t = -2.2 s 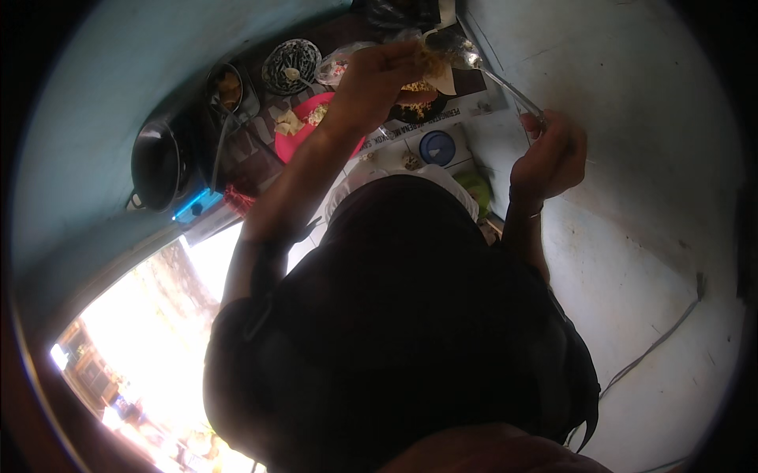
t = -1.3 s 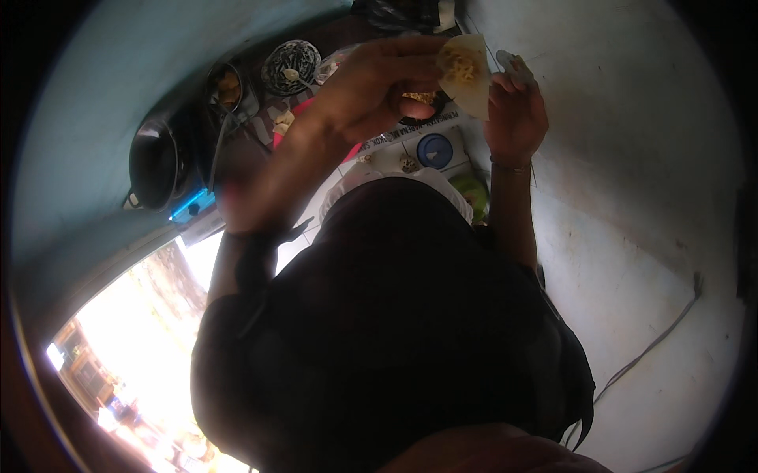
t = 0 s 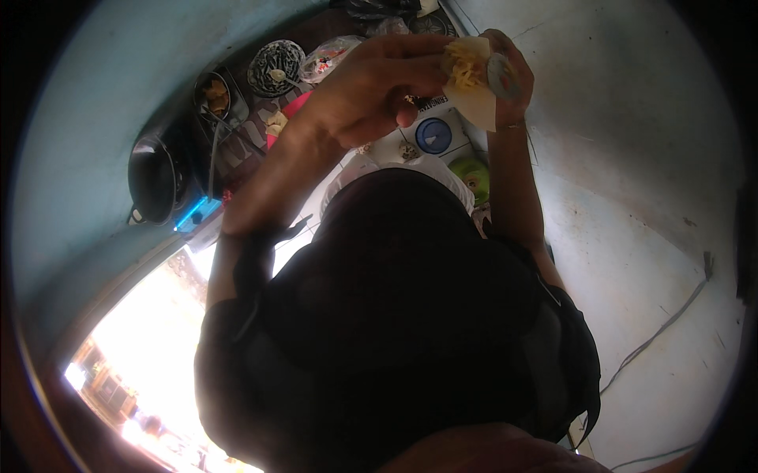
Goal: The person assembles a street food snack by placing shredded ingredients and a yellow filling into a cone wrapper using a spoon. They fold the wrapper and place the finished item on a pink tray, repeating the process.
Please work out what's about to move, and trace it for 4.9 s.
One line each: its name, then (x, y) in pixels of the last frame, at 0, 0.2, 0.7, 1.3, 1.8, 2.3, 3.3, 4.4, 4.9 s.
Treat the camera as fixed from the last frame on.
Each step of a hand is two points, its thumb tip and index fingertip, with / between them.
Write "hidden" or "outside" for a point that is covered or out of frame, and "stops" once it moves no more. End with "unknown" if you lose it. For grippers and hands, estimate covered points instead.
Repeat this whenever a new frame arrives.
pale wrapper with yellow noodle filling: (469, 78) (454, 69) (418, 56) (408, 52) (400, 52) (375, 64) (380, 61) stops
metal spoon: (502, 74) (496, 61) (477, 33) (461, 62) (480, 33) (440, 54) (438, 49) (443, 46) (450, 42)
left hand: (442, 69)/(462, 47) (425, 67)/(445, 46) (403, 58)/(411, 40) (395, 57)/(400, 34) (383, 55)/(394, 39) (358, 68)/(369, 52) (365, 68)/(372, 49) (370, 66)/(378, 49) (373, 69)/(381, 48)
right hand: (514, 50)/(489, 32) (514, 48)/(499, 41) (549, 69)/(532, 58) (531, 90)/(511, 88) (555, 74)/(538, 62) (508, 71)/(490, 66) (515, 64)/(495, 60) (527, 65)/(505, 57) (530, 67)/(510, 59)

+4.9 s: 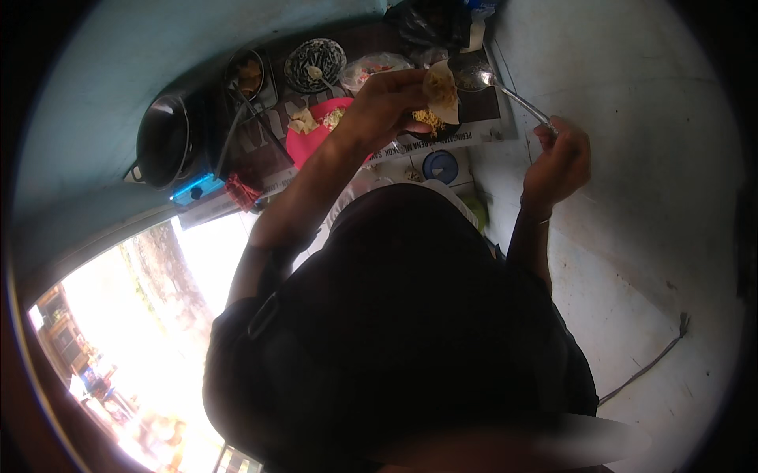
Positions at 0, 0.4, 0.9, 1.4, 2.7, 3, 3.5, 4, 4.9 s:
pale wrapper with yellow noodle filling: (441, 91) (443, 93) (442, 95) (446, 95) (382, 115) (381, 116) (383, 120) (383, 122) (401, 115)
metal spoon: (505, 90) (507, 84) (504, 87) (507, 86) (431, 138) (441, 135) (439, 133) (428, 131) (428, 131)
left hand: (430, 94)/(438, 77) (430, 99)/(440, 79) (427, 99)/(438, 79) (430, 99)/(439, 78) (374, 149)/(383, 118) (373, 146)/(380, 113) (372, 153)/(380, 127) (374, 149)/(376, 133) (390, 132)/(399, 116)
right hand: (566, 129)/(550, 118) (571, 127)/(555, 115) (571, 126)/(554, 114) (576, 125)/(561, 114) (456, 138)/(454, 136) (465, 136)/(462, 133) (461, 130)/(456, 132) (440, 140)/(453, 120) (417, 130)/(417, 116)

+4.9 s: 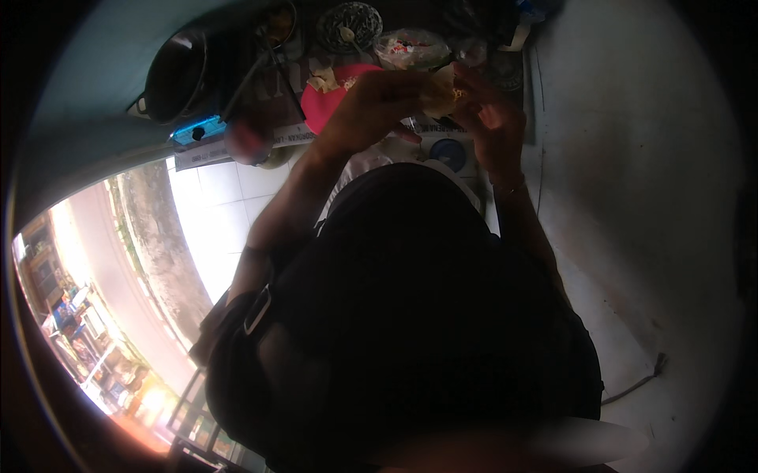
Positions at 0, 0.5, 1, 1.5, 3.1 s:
pale wrapper with yellow noodle filling: (439, 91) (455, 95) (462, 90) (457, 87) (265, 78)
left hand: (425, 104)/(436, 91) (444, 118)/(450, 91) (470, 106)/(459, 64) (463, 106)/(451, 49) (258, 82)/(256, 57)
right hand: (453, 110)/(456, 96) (469, 96)/(473, 87) (478, 95)/(492, 86) (478, 96)/(499, 93) (358, 77)/(366, 64)

